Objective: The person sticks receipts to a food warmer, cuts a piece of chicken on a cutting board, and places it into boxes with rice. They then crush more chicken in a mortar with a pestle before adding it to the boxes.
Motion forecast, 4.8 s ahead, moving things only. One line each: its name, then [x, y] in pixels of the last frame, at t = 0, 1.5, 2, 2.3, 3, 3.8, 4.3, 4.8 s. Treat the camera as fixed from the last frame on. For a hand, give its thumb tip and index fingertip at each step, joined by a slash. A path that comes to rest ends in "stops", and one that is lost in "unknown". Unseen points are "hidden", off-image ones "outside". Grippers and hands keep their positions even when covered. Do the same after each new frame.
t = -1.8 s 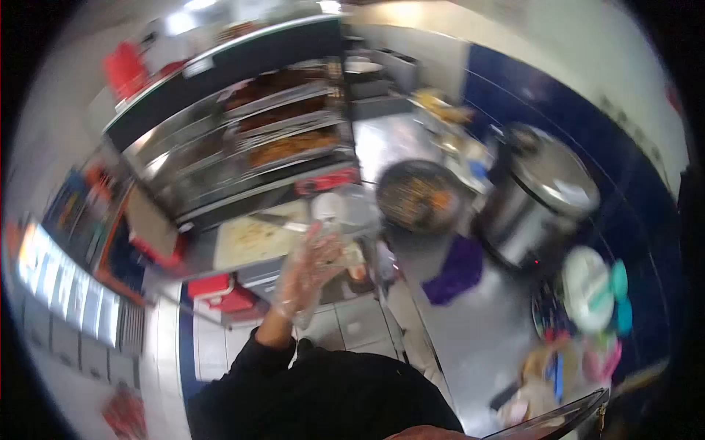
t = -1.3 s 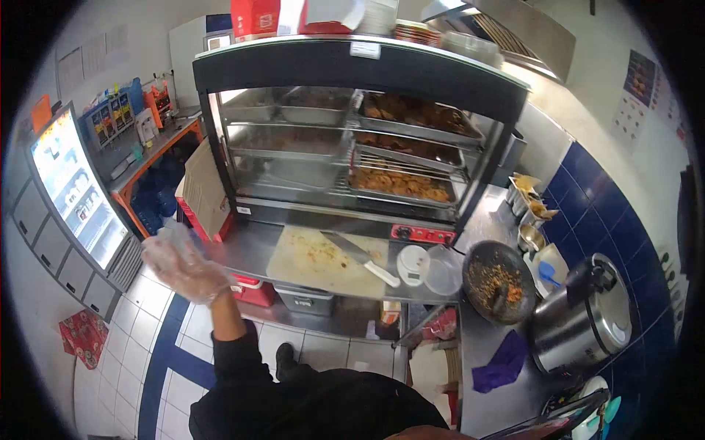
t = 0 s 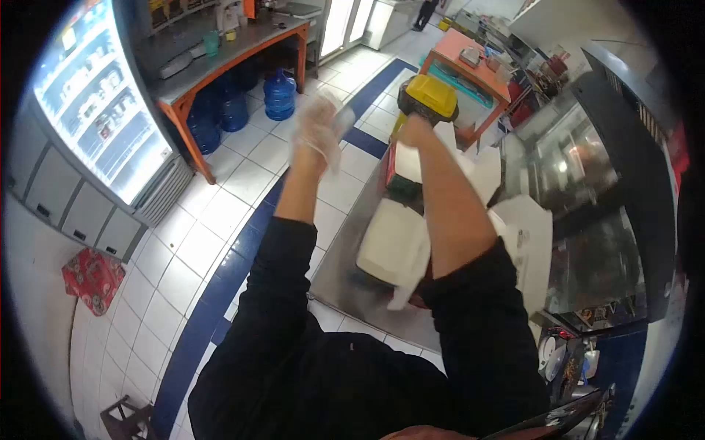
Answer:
red and white takeaway box: [416, 167] [479, 107] [635, 273] hidden [581, 432] outside outside hidden
red and white takeaway box: hidden hidden [557, 180] [577, 412] [569, 433] hidden outside hidden
left hand: [323, 101]/[331, 97] [400, 178]/[407, 164] [440, 206]/[452, 177] [507, 432]/[530, 386] [557, 417]/[568, 406] outside/[528, 437] outside/[543, 431] outside/[419, 422]
right hand: [387, 141]/[403, 132] [434, 94]/[440, 93] [488, 319]/[495, 298] outside [565, 426]/[567, 423] unknown

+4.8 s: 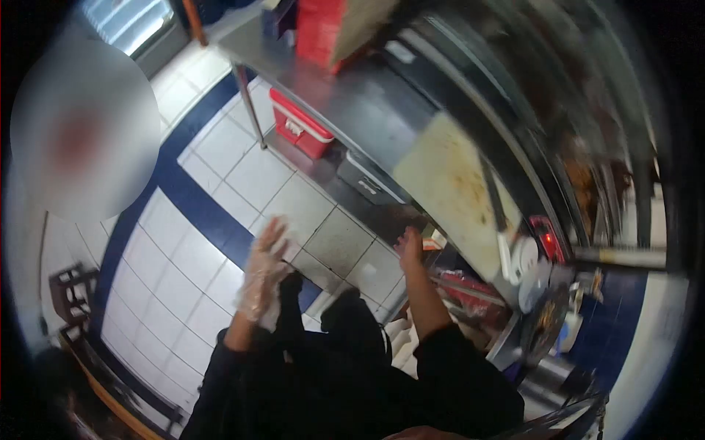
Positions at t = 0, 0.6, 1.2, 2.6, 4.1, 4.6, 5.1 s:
gray cooler lid: [378, 176] [400, 146] [392, 94] hidden hidden hidden hidden
paper-wrapped rice ball: hidden hidden [403, 150] [294, 94] [476, 418] stops
left hand: [271, 258]/[274, 221] [228, 275]/[228, 268] [248, 261]/[243, 264] [143, 298]/[153, 288] [625, 269]/[617, 257] [585, 278]/[584, 256] [590, 245]/[592, 221]
right hand: [411, 231]/[410, 230] [430, 162]/[433, 170] [391, 147]/[404, 147] [307, 92]/[304, 85] [487, 412]/[493, 415] outside outside

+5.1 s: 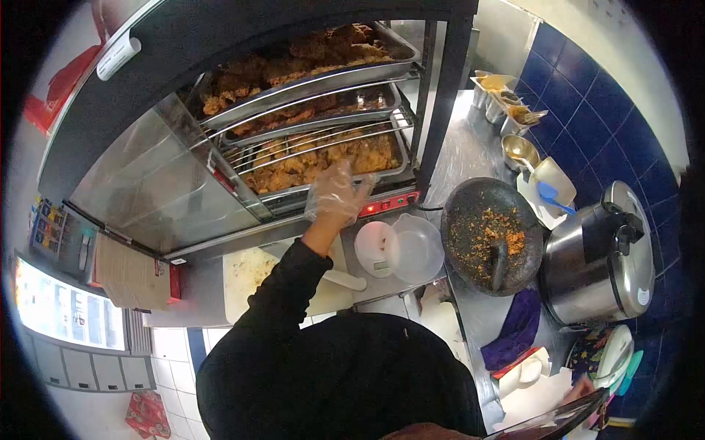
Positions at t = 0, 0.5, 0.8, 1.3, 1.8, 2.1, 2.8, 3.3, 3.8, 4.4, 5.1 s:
fried chicken piece: hidden [370, 162] [428, 188] [484, 231] [474, 226] [474, 226] [474, 226] [474, 226] [493, 234] [518, 393] [512, 384]
stone pestle: [499, 264] [498, 254] [505, 258] [527, 258] [488, 233] [510, 204] [489, 204] [474, 225] [558, 368] outside [534, 390]
left hand: [373, 179]/[349, 161] [367, 168]/[356, 152] [424, 202]/[417, 175] [474, 236]/[474, 206] [396, 217]/[393, 185] [366, 222]/[362, 187] [338, 227]/[334, 191] [436, 255]/[444, 226] [498, 251]/[497, 236] [511, 395]/[521, 391] [511, 349]/[528, 336]
right hand: [572, 381]/[580, 377] [493, 265]/[510, 265] [502, 267]/[511, 269] [531, 252]/[527, 253] [501, 233]/[515, 224] [505, 216]/[517, 209] [485, 209]/[497, 204] [478, 223]/[488, 219] [559, 379]/[563, 373] outside [537, 393]/[542, 391]

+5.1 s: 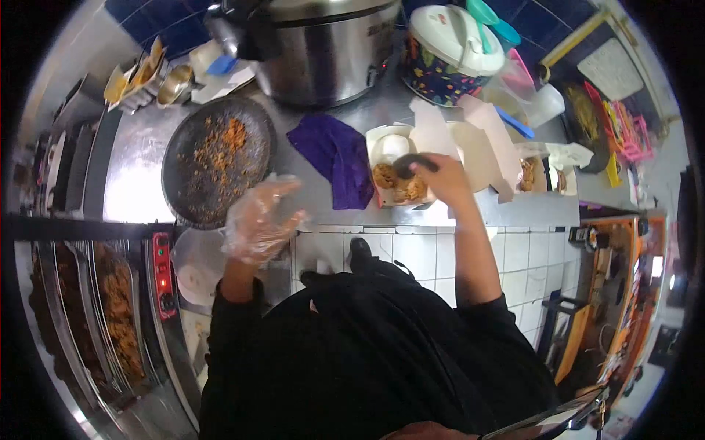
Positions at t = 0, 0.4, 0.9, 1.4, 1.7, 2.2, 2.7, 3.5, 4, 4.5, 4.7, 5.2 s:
fried chicken piece: hidden hidden hidden hidden hidden hidden [117, 327] [171, 221] [212, 180] stops
stone pestle: [414, 165] [377, 160] [240, 252] [233, 220] [220, 199] [216, 205] [225, 192] [238, 161] [185, 136] [190, 150] [212, 178] [204, 159]
left hand: [301, 213]/[292, 186] [142, 298]/[123, 297] [119, 300]/[120, 309] [121, 309]/[112, 314] [123, 337]/[126, 357] [111, 311]/[113, 328] [107, 314]/[115, 333] [174, 239]/[152, 229] [173, 221]/[157, 198] [141, 276]/[118, 259] [143, 287]/[122, 270] [149, 281]/[128, 260]
right hand: [415, 168]/[421, 155] [383, 170]/[386, 157] [215, 264]/[216, 247] [209, 232]/[207, 215] [209, 211]/[207, 196] [204, 217]/[199, 203] [216, 199]/[213, 188] [224, 162]/[226, 157] [167, 148]/[171, 126] [175, 172]/[180, 152] [192, 187]/[195, 168] [182, 182]/[185, 163]

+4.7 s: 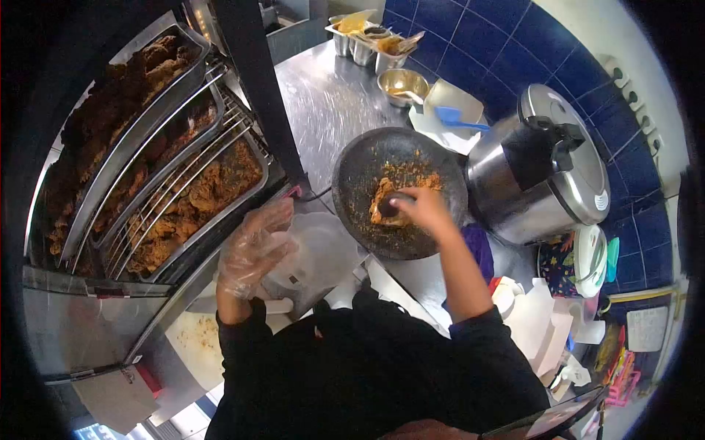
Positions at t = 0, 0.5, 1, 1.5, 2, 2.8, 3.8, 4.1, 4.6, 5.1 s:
fried chicken piece: [386, 205] [386, 205] [401, 207] [411, 189] [538, 356] hidden hidden hidden hidden hidden
stone pestle: [394, 203] [409, 187] [444, 193] [410, 202] stops
sliding glass warmer door: [81, 312] [81, 312] [81, 312] [81, 312] [81, 312] [81, 312] [81, 312] [87, 299] [161, 178] [173, 193]
sliding glass warmer door: hidden hidden hidden hidden hidden hidden [72, 379] [70, 365] [80, 319] [86, 293]
left hand: [293, 247]/[283, 206] [302, 247]/[298, 205] [409, 220]/[415, 187] [440, 187]/[430, 186] [537, 365]/[542, 355] [261, 439]/[237, 430] unknown
right hand: [395, 206]/[404, 191] [397, 196]/[406, 181] [440, 209]/[441, 190] [454, 355]/[467, 345] [507, 412]/[515, 406] [359, 407]/[353, 405] [103, 367]/[103, 364] [100, 295]/[103, 297] [167, 191]/[175, 186] [261, 168]/[292, 154]

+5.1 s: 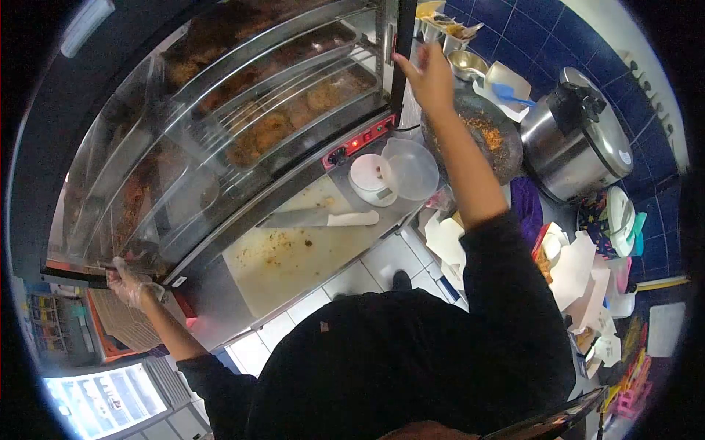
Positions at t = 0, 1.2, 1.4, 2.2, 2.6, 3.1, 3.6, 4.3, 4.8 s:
sliding glass warmer door: [149, 187] [227, 144] stops
clear plastic measuring jug: [411, 169] [479, 186] [468, 180] [451, 175] [440, 165] [392, 170] [386, 164] [379, 173] [379, 173]
white digital kitchen scale: [372, 179] [372, 179] [374, 179] [388, 189] stops
left hand: [120, 255]/[117, 268] [403, 203]/[392, 184] [391, 178]/[374, 151] [403, 209]/[395, 171] [386, 201]/[367, 175] [252, 367]/[234, 372] [251, 378]/[238, 382] [250, 388]/[239, 391] [241, 371]/[229, 372]
right hand: [404, 64]/[427, 60] [501, 207]/[502, 195] [494, 199]/[495, 187] [479, 189]/[479, 178] [470, 182]/[470, 172] [428, 176]/[424, 170] [422, 167]/[418, 161] [407, 208]/[414, 212] [403, 210]/[414, 212]

